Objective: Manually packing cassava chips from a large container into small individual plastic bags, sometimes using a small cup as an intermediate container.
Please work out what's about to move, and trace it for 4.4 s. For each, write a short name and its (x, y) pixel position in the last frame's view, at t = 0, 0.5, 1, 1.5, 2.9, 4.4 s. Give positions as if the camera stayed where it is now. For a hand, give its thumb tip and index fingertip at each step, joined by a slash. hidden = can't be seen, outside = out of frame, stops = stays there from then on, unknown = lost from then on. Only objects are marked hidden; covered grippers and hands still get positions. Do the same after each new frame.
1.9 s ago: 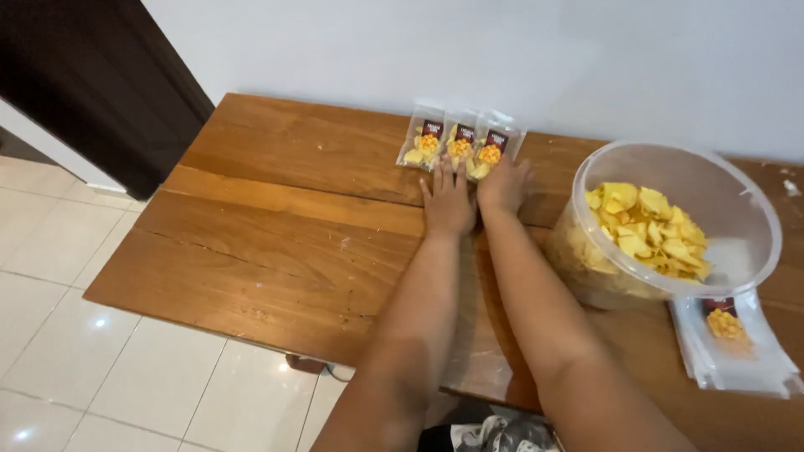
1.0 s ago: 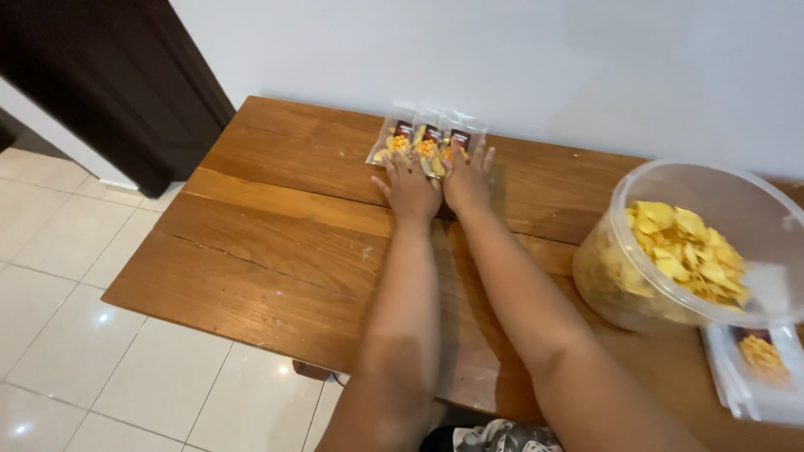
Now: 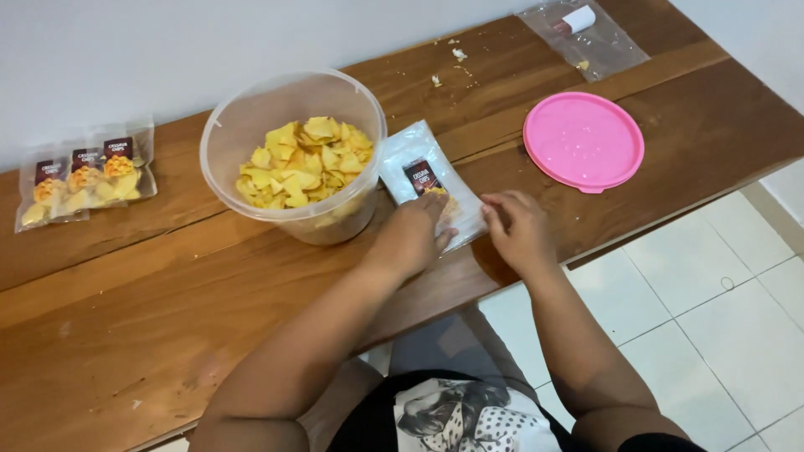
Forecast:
clear cassava chips zip bag: (428, 187) (431, 181) (463, 179) (244, 303) (230, 299) (282, 260)
left hand: (450, 232)/(446, 197) (442, 230)/(441, 225) (439, 262)/(409, 274) (335, 303)/(348, 218) (329, 299)/(345, 247) (365, 309)/(375, 251)
right hand: (486, 210)/(484, 198) (483, 192)/(489, 186) (513, 203)/(513, 192) (385, 214)/(386, 199) (292, 265)/(294, 245) (377, 230)/(386, 256)

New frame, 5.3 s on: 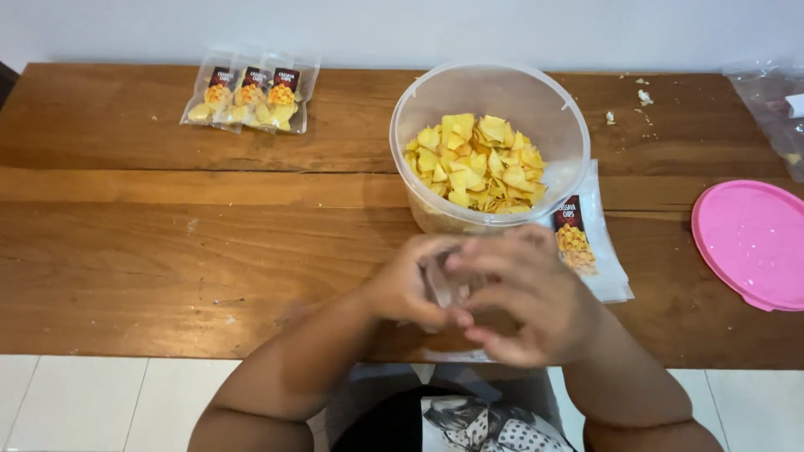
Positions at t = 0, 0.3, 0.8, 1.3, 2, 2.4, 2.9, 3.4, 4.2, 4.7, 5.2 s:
clear cassava chips zip bag: (446, 286) (445, 274) (436, 278) (432, 279) (425, 277) (425, 277) (425, 279) (426, 279) (427, 275) (427, 274) (440, 269)
handful of yellow cassava chips: hidden hidden hidden (506, 151) (499, 178) (460, 207) (450, 206) (435, 212) (418, 228) hidden hidden
left hand: (466, 323)/(492, 254) (460, 320)/(481, 261) (415, 300)/(481, 237) (416, 279)/(483, 234) (418, 266)/(480, 232) (413, 276)/(483, 247) (415, 280)/(483, 240) (414, 280)/(481, 242) (414, 296)/(470, 251) (411, 311)/(464, 259) (426, 309)/(484, 249)
right hand: (465, 327)/(463, 307) (469, 186)/(471, 156) (462, 193)/(459, 179) (469, 166)/(468, 144) (449, 188)/(464, 174) (434, 236)/(420, 199) (416, 232)/(420, 206) (415, 232)/(414, 210) (414, 238)/(438, 229) (476, 160)/(484, 149) (505, 226)/(494, 205)

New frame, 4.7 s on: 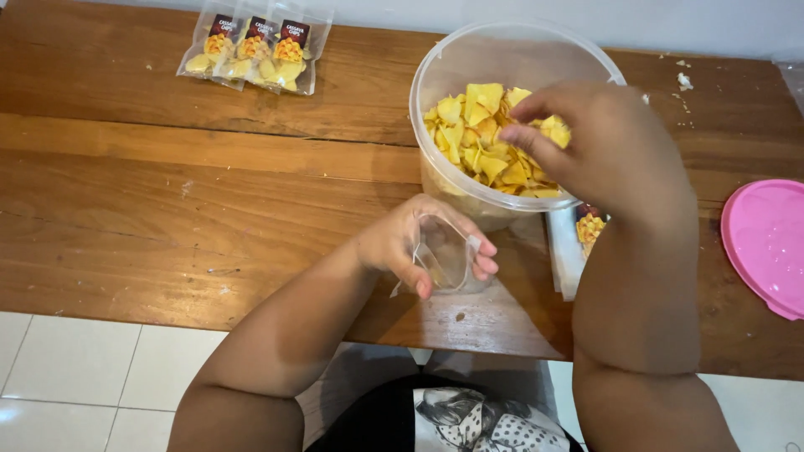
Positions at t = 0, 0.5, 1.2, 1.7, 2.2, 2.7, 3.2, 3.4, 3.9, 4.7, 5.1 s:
handful of yellow cassava chips: hidden hidden (517, 142) (522, 136) (467, 191) (469, 202) (461, 209) hidden hidden hidden hidden
left hand: (420, 296)/(483, 243) (436, 295)/(504, 234) (432, 270)/(493, 216) (422, 265)/(499, 223) (416, 263)/(501, 215) (410, 258)/(490, 214) (414, 257)/(487, 217) (413, 259)/(488, 218) (414, 272)/(487, 224) (414, 287)/(498, 231) (413, 283)/(495, 231)
right hand: (506, 133)/(515, 121) (527, 210)/(515, 186) (535, 155)/(495, 126) (535, 142)/(515, 101) (481, 192)/(461, 155) (475, 199)/(449, 173) (448, 230)/(430, 199) (454, 217)/(440, 212) (435, 219)/(440, 219) (518, 203)/(513, 152) (532, 201)/(523, 177)

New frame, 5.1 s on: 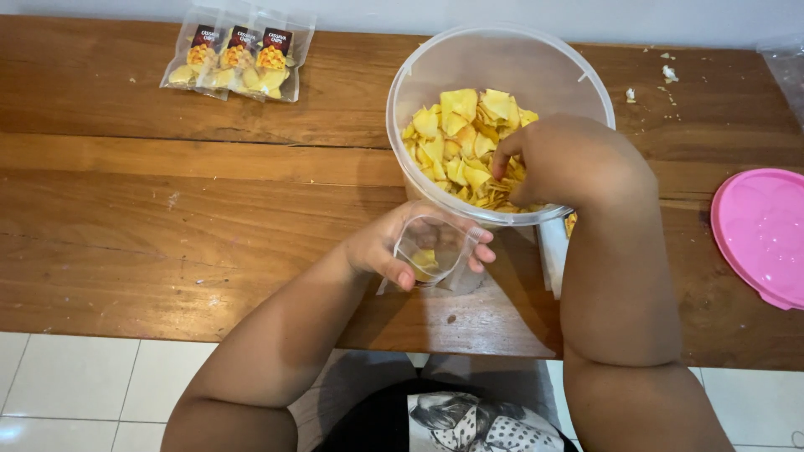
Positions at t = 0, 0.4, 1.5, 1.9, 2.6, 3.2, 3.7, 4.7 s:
handful of yellow cassava chips: hidden (509, 157) (482, 128) (464, 182) (438, 218) (423, 236) (432, 245) (434, 258)
left hand: (400, 291)/(481, 235) (394, 282)/(479, 227) (399, 264)/(480, 228) (409, 263)/(489, 235) (407, 260)/(484, 230) (406, 261)/(467, 231) (413, 274)/(469, 246) (409, 299)/(489, 237)
right hand: (521, 202)/(510, 178) (496, 181)/(502, 163) (490, 148)/(476, 101) (478, 203)/(473, 134) (450, 233)/(429, 189) (437, 241)/(441, 231) (450, 235)/(436, 229) (507, 211)/(497, 184)

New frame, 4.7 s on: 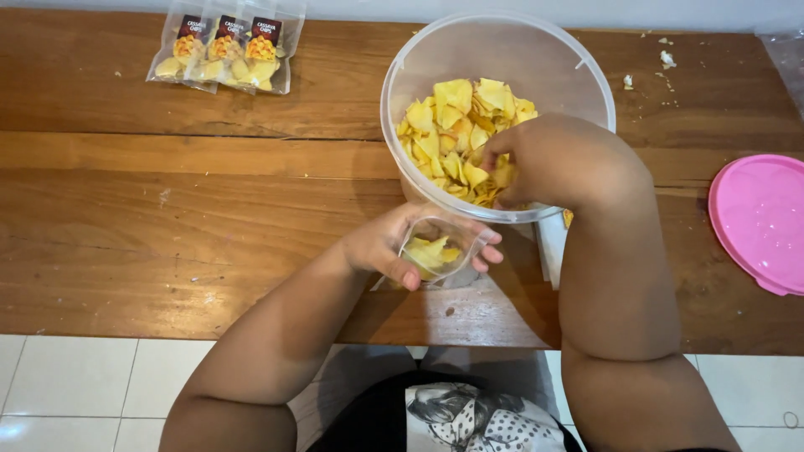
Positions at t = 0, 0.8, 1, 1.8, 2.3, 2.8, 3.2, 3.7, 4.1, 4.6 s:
clear cassava chips zip bag: (435, 256) (421, 258) (419, 260) (416, 262) (433, 266) (428, 268) (443, 256) (450, 246) (508, 210) (473, 245)
handful of yellow cassava chips: hidden (471, 144) (469, 129) (432, 217) hidden hidden hidden hidden hidden hidden
left hand: (407, 294)/(487, 230) (405, 263)/(480, 224) (400, 258)/(482, 226) (397, 254)/(479, 227) (380, 263)/(475, 235) (438, 273)/(475, 250) (413, 271)/(467, 215) (427, 236)/(442, 205) (513, 158)/(506, 149) (449, 179)/(441, 183)
right hand: (504, 203)/(494, 175) (480, 150)/(485, 135) (475, 143)/(486, 121) (452, 219)/(438, 208) (466, 245)/(461, 245) (465, 276)/(478, 266) (487, 241)/(504, 238) (489, 238)/(493, 233) (521, 172)/(576, 81) (477, 186)/(484, 181)

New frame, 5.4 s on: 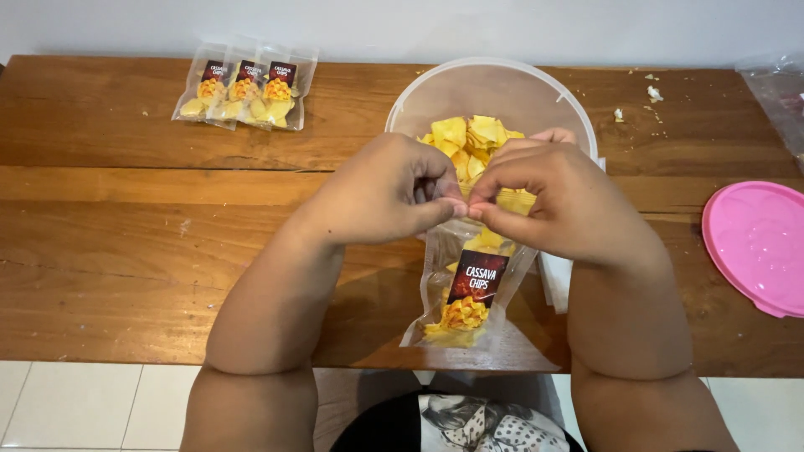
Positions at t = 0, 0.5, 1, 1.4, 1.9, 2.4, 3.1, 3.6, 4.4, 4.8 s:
clear cassava chips zip bag: (476, 274) (471, 264) (465, 256) (461, 251) (459, 246) (459, 239) (476, 262) (482, 254) (492, 110) (484, 105)
left hand: (464, 210)/(448, 213) (460, 198)/(447, 209) (451, 189)/(433, 197) (442, 181)/(423, 194) (437, 177)/(418, 191) (441, 172)/(411, 185) (486, 197)/(469, 206) (484, 177)/(445, 196) (462, 152)/(460, 129) (470, 155)/(467, 116)
right hand: (468, 214)/(478, 223) (467, 207)/(477, 215) (475, 195)/(488, 203) (484, 191)/(496, 200) (489, 189)/(503, 193) (500, 186)/(526, 190) (482, 211)/(490, 207) (496, 199)/(506, 201) (520, 169)/(523, 130) (520, 134)/(527, 134)

